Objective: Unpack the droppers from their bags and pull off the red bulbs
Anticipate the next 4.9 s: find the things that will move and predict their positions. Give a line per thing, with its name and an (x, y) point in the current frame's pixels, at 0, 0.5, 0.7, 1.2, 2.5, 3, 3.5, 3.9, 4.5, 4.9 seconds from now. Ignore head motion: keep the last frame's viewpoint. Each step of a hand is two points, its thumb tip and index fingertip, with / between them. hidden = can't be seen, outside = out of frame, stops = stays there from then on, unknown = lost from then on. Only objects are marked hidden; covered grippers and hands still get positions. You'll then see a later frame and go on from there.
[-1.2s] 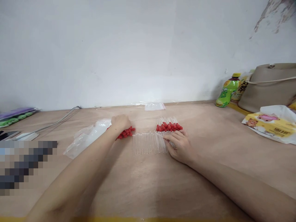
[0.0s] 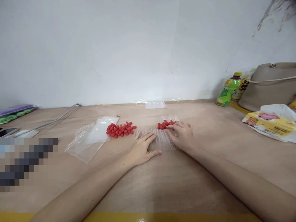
clear dropper tube: hidden hidden hidden (151, 138) (157, 142) (158, 151) (158, 151) (158, 150) (157, 151) (160, 148)
red rubber bulb: hidden hidden hidden (160, 138) hidden (153, 151) (153, 151) (153, 150) (152, 151) (148, 147)
left hand: (162, 153)/(158, 135) (157, 147)/(154, 135) (154, 144)/(153, 136) (150, 141)/(155, 134) (154, 144)/(157, 140) (154, 152)/(151, 152) (154, 152)/(151, 152) (155, 149)/(155, 147) (152, 150)/(153, 152) (147, 146)/(149, 149)
right hand: (168, 130)/(167, 129) (164, 123)/(168, 124) (165, 121)/(167, 124) (165, 139)/(161, 136) (160, 143)/(159, 143) (161, 152)/(161, 152) (162, 152)/(160, 151) (160, 148)/(158, 148) (162, 150)/(159, 149) (169, 147)/(164, 147)

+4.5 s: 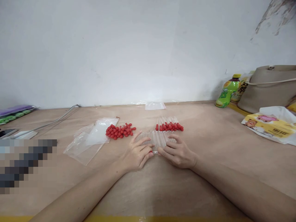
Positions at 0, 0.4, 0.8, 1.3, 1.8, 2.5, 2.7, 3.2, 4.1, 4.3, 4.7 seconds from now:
clear dropper tube: (157, 152) (160, 150) (163, 131) hidden hidden hidden hidden hidden hidden hidden hidden
red rubber bulb: (151, 152) (148, 149) (125, 118) hidden hidden hidden hidden hidden hidden hidden hidden
clear dropper tube: hidden hidden hidden hidden hidden hidden hidden (153, 141) (154, 153) stops
red rubber bulb: hidden hidden hidden hidden hidden hidden hidden (167, 142) (159, 153) (160, 153) (163, 152)
left hand: (152, 152)/(152, 154) (147, 148)/(149, 150) (125, 119)/(128, 119) (135, 123)/(130, 124) (141, 141)/(141, 139) (154, 155)/(151, 137) (150, 149)/(150, 137) (143, 145)/(146, 134) (150, 155)/(153, 153) (149, 155)/(153, 153) (144, 153)/(149, 151)
right hand: (162, 152)/(159, 151) (169, 149)/(163, 148) (169, 136)/(163, 131) (154, 138)/(155, 140) (143, 149)/(151, 141) (155, 125)/(159, 124) (156, 125)/(158, 124) (163, 142)/(164, 139) (162, 152)/(158, 152) (164, 152)/(159, 153) (170, 148)/(165, 150)

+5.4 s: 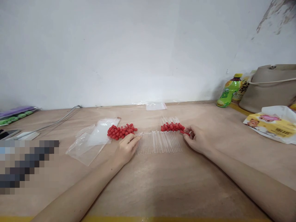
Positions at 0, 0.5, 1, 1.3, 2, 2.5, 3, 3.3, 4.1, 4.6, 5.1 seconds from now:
clear dropper tube: hidden hidden hidden hidden (168, 122) (151, 148) (155, 149) (156, 151) (155, 150) (156, 151) (135, 137)
red rubber bulb: hidden hidden hidden (182, 127) (177, 125) (159, 149) (160, 150) (160, 152) (158, 151) (160, 152) (182, 128)
left hand: (137, 141)/(142, 137) (147, 154)/(145, 146) (142, 156)/(146, 144) (141, 157)/(145, 144) (138, 145)/(141, 132) (151, 151)/(154, 147) (155, 151)/(157, 147) (153, 151)/(156, 150) (153, 151)/(156, 149) (152, 153)/(154, 152) (133, 140)/(136, 136)
right hand: (185, 134)/(185, 132) (184, 135)/(184, 135) (183, 130)/(184, 129) (178, 128)/(178, 124) (180, 132)/(174, 128) (168, 150)/(161, 148) (160, 150)/(158, 149) (160, 152)/(157, 150) (159, 153)/(157, 150) (162, 153)/(158, 151) (180, 135)/(178, 129)

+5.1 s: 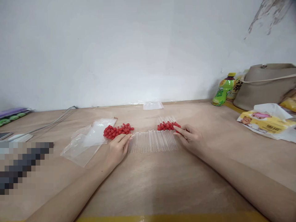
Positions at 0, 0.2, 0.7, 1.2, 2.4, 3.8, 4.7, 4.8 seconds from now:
clear dropper tube: hidden hidden hidden hidden (148, 142) (130, 131) (133, 142) hidden
red rubber bulb: hidden hidden hidden (178, 126) (156, 145) (186, 121) (182, 125) (183, 126)
left hand: (129, 140)/(133, 136) (127, 138)/(132, 133) (136, 142)/(137, 139) (134, 157)/(137, 139) (144, 146)/(148, 139) (126, 137)/(130, 131) (138, 144)/(136, 138) (138, 144)/(136, 139)
right hand: (177, 134)/(174, 128) (179, 131)/(180, 129) (177, 133)/(176, 133) (178, 126)/(179, 124) (163, 146)/(158, 144) (184, 123)/(184, 121) (183, 127)/(179, 126) (183, 127)/(179, 125)

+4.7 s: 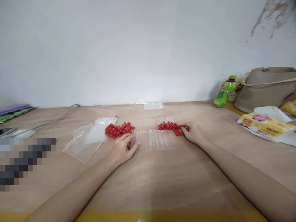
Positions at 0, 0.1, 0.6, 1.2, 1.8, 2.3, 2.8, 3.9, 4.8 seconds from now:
clear dropper tube: hidden hidden hidden (168, 114) (149, 145) (152, 148) (152, 149) (140, 136) hidden
red rubber bulb: hidden hidden (177, 126) (176, 122) (157, 145) (157, 149) (158, 150) (184, 121) (182, 126)
left hand: (138, 142)/(136, 137) (138, 143)/(137, 137) (133, 137)/(134, 136) (134, 137)/(136, 131) (148, 146)/(151, 143) (151, 150)/(152, 148) (149, 151)/(151, 151) (138, 141)/(144, 138) (142, 153)/(147, 141)
right hand: (183, 128)/(179, 126) (183, 127)/(180, 126) (178, 125)/(179, 124) (180, 125)/(177, 123) (159, 149)/(156, 141) (157, 149)/(155, 147) (159, 149)/(157, 148) (185, 121)/(187, 122) (180, 127)/(180, 125)

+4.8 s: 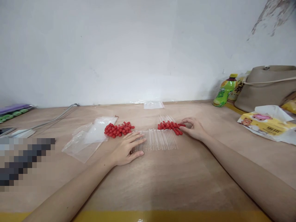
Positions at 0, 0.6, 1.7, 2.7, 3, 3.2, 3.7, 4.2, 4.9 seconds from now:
clear dropper tube: hidden (171, 118) (151, 142) (153, 150) (153, 150) (152, 149) (153, 152) (153, 152) (136, 131)
red rubber bulb: hidden (178, 122) (159, 142) (156, 150) (157, 150) (156, 149) (157, 153) (158, 152) (185, 119)
left hand: (142, 153)/(147, 140) (141, 153)/(146, 140) (147, 145)/(149, 142) (150, 151)/(153, 150) (150, 151)/(152, 150) (151, 151)/(153, 150) (150, 154)/(153, 153) (148, 154)/(151, 153) (132, 137)/(137, 133)
right hand: (180, 127)/(180, 124) (181, 123)/(179, 121) (162, 147)/(158, 138) (159, 151)/(155, 149) (157, 152)/(155, 148) (157, 151)/(154, 148) (161, 154)/(155, 152) (168, 156)/(158, 154) (187, 121)/(187, 120)

